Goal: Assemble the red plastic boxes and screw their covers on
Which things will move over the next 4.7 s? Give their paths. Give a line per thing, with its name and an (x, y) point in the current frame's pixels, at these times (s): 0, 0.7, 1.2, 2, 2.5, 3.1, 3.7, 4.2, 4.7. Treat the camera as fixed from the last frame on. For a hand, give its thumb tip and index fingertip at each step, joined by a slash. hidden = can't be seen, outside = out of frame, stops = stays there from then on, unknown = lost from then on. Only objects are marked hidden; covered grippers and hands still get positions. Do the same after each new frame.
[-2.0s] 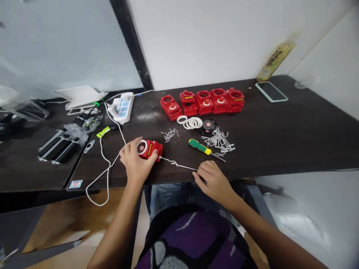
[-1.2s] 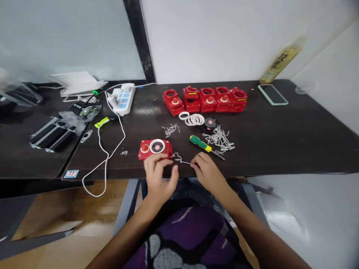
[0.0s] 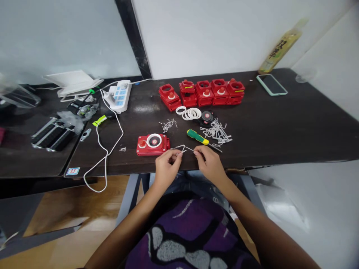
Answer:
white pull cord: (183, 148) (184, 154) (185, 154) (184, 155) (185, 155) (186, 157) (186, 156) (186, 157) (186, 159)
left hand: (181, 154)/(182, 154) (182, 154)/(185, 156) (184, 157)/(184, 158) (181, 158)/(183, 160) (182, 159)/(184, 161) stops
right hand: (196, 151)/(194, 154) (189, 156)/(184, 154) (190, 156)/(187, 158) (189, 158)/(186, 160) (189, 159)/(186, 160) (188, 158)/(186, 161) stops

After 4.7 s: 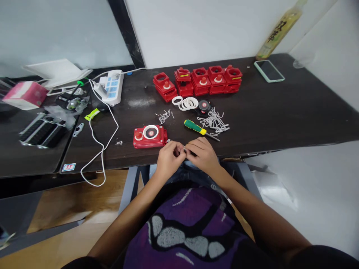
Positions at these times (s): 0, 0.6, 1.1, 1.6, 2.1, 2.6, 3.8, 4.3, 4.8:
white pull cord: (185, 149) (185, 151) (185, 151) (185, 152) (185, 151) (186, 152) (183, 146) (189, 142) (192, 142)
left hand: (181, 151)/(183, 152) (181, 152)/(182, 153) (181, 152)/(182, 153) (181, 153)/(183, 154) (181, 152)/(183, 153) (182, 153)/(184, 154) (180, 147)/(183, 144) stops
right hand: (188, 148)/(185, 153) (187, 150)/(185, 154) (187, 150)/(186, 154) (187, 151)/(186, 155) (188, 151)/(186, 154) (189, 150)/(187, 155) (190, 147)/(188, 148) (202, 137)/(200, 139) (219, 130)/(218, 130)

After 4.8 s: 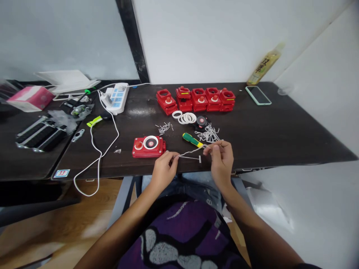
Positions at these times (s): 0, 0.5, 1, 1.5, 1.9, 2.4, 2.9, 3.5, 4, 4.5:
red plastic box with white ring and black disc: (149, 147) (149, 147) (149, 147) (149, 147) (149, 147) (149, 147) (152, 148) (157, 149) stops
white pull cord: (190, 155) (182, 155) (195, 148) (194, 149) (183, 155) (178, 158) stops
green and yellow screwdriver: (195, 142) (195, 142) (195, 142) (195, 142) (195, 142) (195, 142) (195, 142) (197, 130) (198, 149) (196, 150)
left hand: (177, 157)/(180, 157) (180, 159)/(183, 156) (179, 157)/(181, 158) (177, 161)/(177, 166) (182, 160)/(182, 160) (183, 169)/(187, 169) (145, 145)/(146, 139) (160, 151)/(154, 140) stops
right hand: (215, 145)/(213, 145) (187, 159)/(182, 160) (222, 140)/(220, 139) (221, 141)/(217, 141) (212, 145)/(207, 144) (212, 130)/(210, 132) (185, 150)/(182, 150) (193, 133)/(195, 131) (204, 144)/(205, 145) (202, 146)/(202, 145)

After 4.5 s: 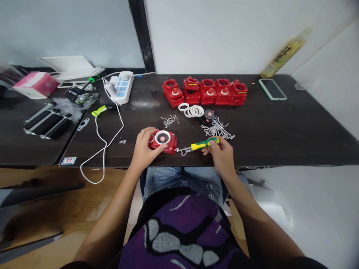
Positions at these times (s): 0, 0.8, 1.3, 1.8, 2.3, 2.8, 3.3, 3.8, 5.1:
green and yellow screwdriver: (202, 144) (203, 145) (202, 145) (200, 150) (200, 153) (200, 154) (200, 156) (199, 154) (182, 153)
right hand: (209, 140)/(209, 140) (209, 141)/(208, 140) (209, 141)/(208, 139) (205, 152)/(203, 147) (201, 157)/(198, 151) (200, 154)/(196, 150) (196, 159)/(195, 149) (197, 157)/(195, 152) (182, 153)/(179, 152)

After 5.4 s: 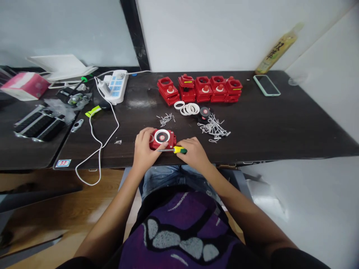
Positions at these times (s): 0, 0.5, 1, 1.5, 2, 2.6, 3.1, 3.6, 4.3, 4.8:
red plastic box with white ring and black disc: (162, 140) (162, 139) (162, 139) (164, 140) (172, 144) stops
green and yellow screwdriver: (178, 150) (179, 149) (183, 147) (227, 112) (216, 134) (215, 135) (210, 129) (196, 120) (192, 117) (192, 117)
left hand: (166, 142)/(157, 131) (166, 142)/(158, 132) (165, 142)/(158, 132) (167, 144)/(160, 129) (172, 149)/(167, 130) (169, 147)/(162, 127) stops
right hand: (179, 151)/(176, 150) (179, 151)/(177, 150) (182, 148)/(181, 146) (219, 115)/(222, 120) (210, 136)/(211, 134) (214, 132)/(222, 132) (207, 125)/(214, 126) (184, 114)/(196, 115) (184, 108)/(190, 112) (182, 105)/(186, 111)

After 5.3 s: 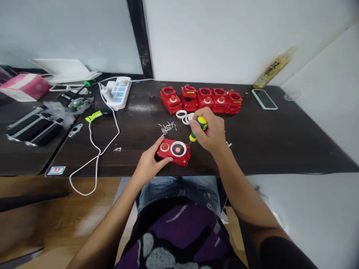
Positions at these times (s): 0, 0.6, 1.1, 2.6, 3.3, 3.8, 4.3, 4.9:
right hand: (190, 121)/(194, 123) (199, 123)/(190, 125) (197, 113)/(193, 129) (204, 119)/(206, 117) (202, 113)/(199, 112) (190, 120)/(198, 118) (205, 113)/(192, 109) (210, 123)/(205, 115)

